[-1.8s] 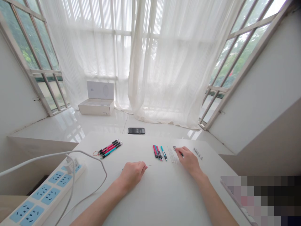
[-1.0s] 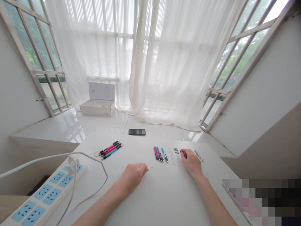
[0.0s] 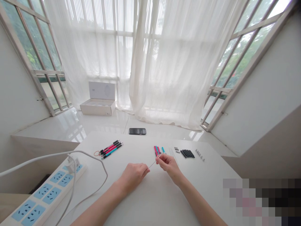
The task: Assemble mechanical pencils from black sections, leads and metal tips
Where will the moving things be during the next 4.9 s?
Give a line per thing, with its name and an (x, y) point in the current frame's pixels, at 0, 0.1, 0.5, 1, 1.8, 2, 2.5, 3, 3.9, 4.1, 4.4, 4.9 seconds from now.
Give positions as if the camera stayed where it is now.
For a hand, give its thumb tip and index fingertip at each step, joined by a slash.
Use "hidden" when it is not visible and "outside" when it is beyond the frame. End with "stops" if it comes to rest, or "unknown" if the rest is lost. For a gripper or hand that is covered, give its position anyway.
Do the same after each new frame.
teal pen barrel: hidden hidden hidden (147, 162) (147, 165) (149, 165) (152, 161) (168, 150) (163, 153) stops
teal pen barrel: (109, 153) (109, 153) (109, 153) (109, 153) (109, 153) (109, 153) (109, 153) (109, 153) (115, 150) (116, 149) (123, 150) (143, 164)
black pen grip section: (119, 146) (119, 146) (119, 146) (119, 146) (119, 146) (119, 146) (119, 146) (119, 146) (119, 146) (119, 147) (128, 147) (148, 164)
silver metal pen tip: (123, 144) (123, 144) (123, 144) (123, 144) (123, 144) (123, 144) (123, 144) (123, 144) (123, 144) (122, 144) (131, 145) (152, 164)
thin white pen refill: (153, 163) (151, 165) (173, 147) (176, 156) stops
left hand: (148, 170)/(146, 174) (148, 171)/(145, 175) (142, 168)/(150, 166) (145, 167)/(150, 159) (145, 168)/(147, 168) (147, 169)/(149, 170) (146, 169)/(147, 169) (135, 157)/(134, 158) (117, 152)/(118, 150) (117, 152)/(117, 151) (122, 152)/(124, 150) (142, 167)/(144, 165)
right hand: (156, 159)/(159, 165) (152, 162)/(154, 167) (172, 152)/(173, 155) (178, 155)/(178, 159) (156, 164)/(155, 166) (150, 168)/(149, 170) (155, 159)/(154, 160) (165, 153)/(161, 153) (168, 155)/(169, 159) (167, 155)/(168, 161) (166, 152)/(166, 158) (152, 164)/(154, 169)

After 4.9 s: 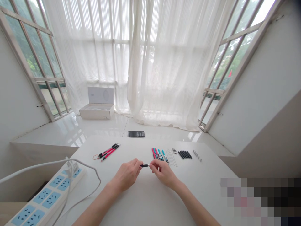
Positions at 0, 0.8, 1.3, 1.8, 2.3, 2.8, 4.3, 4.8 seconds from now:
teal pen barrel: (141, 166) (142, 170) hidden hidden hidden hidden (121, 172) (120, 173)
silver metal pen tip: (149, 165) hidden hidden hidden hidden hidden (189, 149) (206, 162)
left hand: (140, 168)/(142, 167) (144, 172)/(143, 173) (143, 172)/(142, 172) (144, 173)/(142, 176) (143, 171)/(142, 171) (144, 172)/(144, 174) stops
right hand: (150, 166)/(151, 171) (149, 167)/(153, 178) (148, 171)/(147, 173) (148, 169)/(151, 177) (147, 171)/(148, 172) (147, 167)/(152, 179) (189, 151)/(189, 150) (207, 163)/(206, 163)

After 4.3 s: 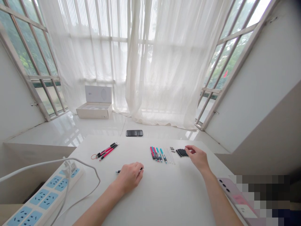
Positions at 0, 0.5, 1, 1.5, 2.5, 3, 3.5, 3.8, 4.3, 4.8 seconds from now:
teal pen barrel: (119, 171) (119, 173) (121, 171) (140, 168) hidden hidden (141, 167) stops
silver metal pen tip: (186, 148) (202, 160) stops
right hand: (186, 149)/(186, 149) (203, 160)/(202, 160) (187, 147)/(189, 150) (147, 166)/(148, 172) (147, 166)/(148, 170) (147, 167)/(147, 170) (147, 169)/(146, 168) (147, 165)/(150, 174) (147, 167)/(147, 166) (148, 168)/(146, 167)

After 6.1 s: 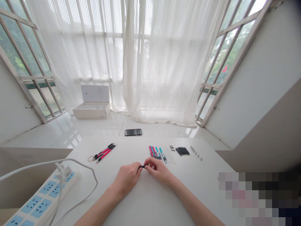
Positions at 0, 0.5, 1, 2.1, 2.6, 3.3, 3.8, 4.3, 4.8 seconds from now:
black pen grip section: (143, 166) (143, 167) (143, 167) (143, 166) (146, 165) (145, 163) (143, 166) (143, 167) (149, 160)
right hand: (146, 168)/(145, 167) (146, 167)/(145, 169) (146, 168)/(144, 169) (146, 166)/(145, 166) (147, 167)/(147, 165) (149, 160)/(150, 161) (146, 166)/(144, 167) (145, 166)/(144, 168) (151, 157)/(150, 159)

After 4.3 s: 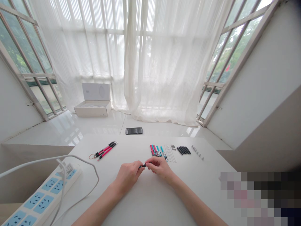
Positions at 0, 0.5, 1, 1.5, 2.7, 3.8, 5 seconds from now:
black pen grip section: (144, 165) (150, 159) (174, 149) (192, 162) hidden (191, 159) (191, 159)
thin white pen refill: hidden (144, 162) (145, 162) (145, 163) (145, 163) (148, 164) (171, 154)
left hand: (142, 168)/(142, 169) (141, 166)/(144, 163) (139, 166)/(144, 165) (140, 167)/(144, 166) (140, 166)/(139, 171) (142, 167)/(140, 171) (137, 166)/(144, 166)
right hand: (146, 165)/(146, 167) (153, 156)/(152, 157) (173, 144)/(172, 145) (188, 159)/(191, 159) (173, 149)/(171, 150) (155, 162)/(153, 159) (171, 151)/(171, 151)

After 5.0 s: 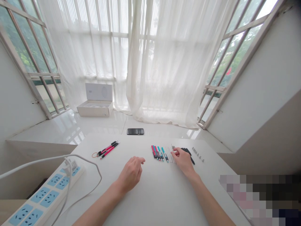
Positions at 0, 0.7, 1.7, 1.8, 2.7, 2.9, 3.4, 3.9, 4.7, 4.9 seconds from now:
teal pen barrel: hidden (140, 171) (163, 151) (163, 151) (161, 151) stops
pink pen with black grip: (110, 150) (110, 150) (110, 150) (110, 150) (110, 150) (110, 150) (115, 149) (124, 156) (142, 165) (142, 164)
left hand: (140, 165)/(146, 165) (143, 159)/(142, 158) (141, 157)/(140, 157) (141, 158)/(140, 158) (135, 155)/(136, 155) (124, 155)/(126, 151) (118, 152)/(118, 147) (129, 156)/(132, 154) (144, 167)/(144, 169) (144, 167)/(146, 166)
right hand: (172, 152)/(172, 151) (172, 154)/(170, 155) (165, 153)/(164, 152) (164, 153)/(163, 154) (163, 155)/(162, 155) (162, 156)/(160, 156) (161, 154)/(160, 157) (157, 157)/(155, 158) (149, 164)/(155, 174) (150, 164)/(153, 172)

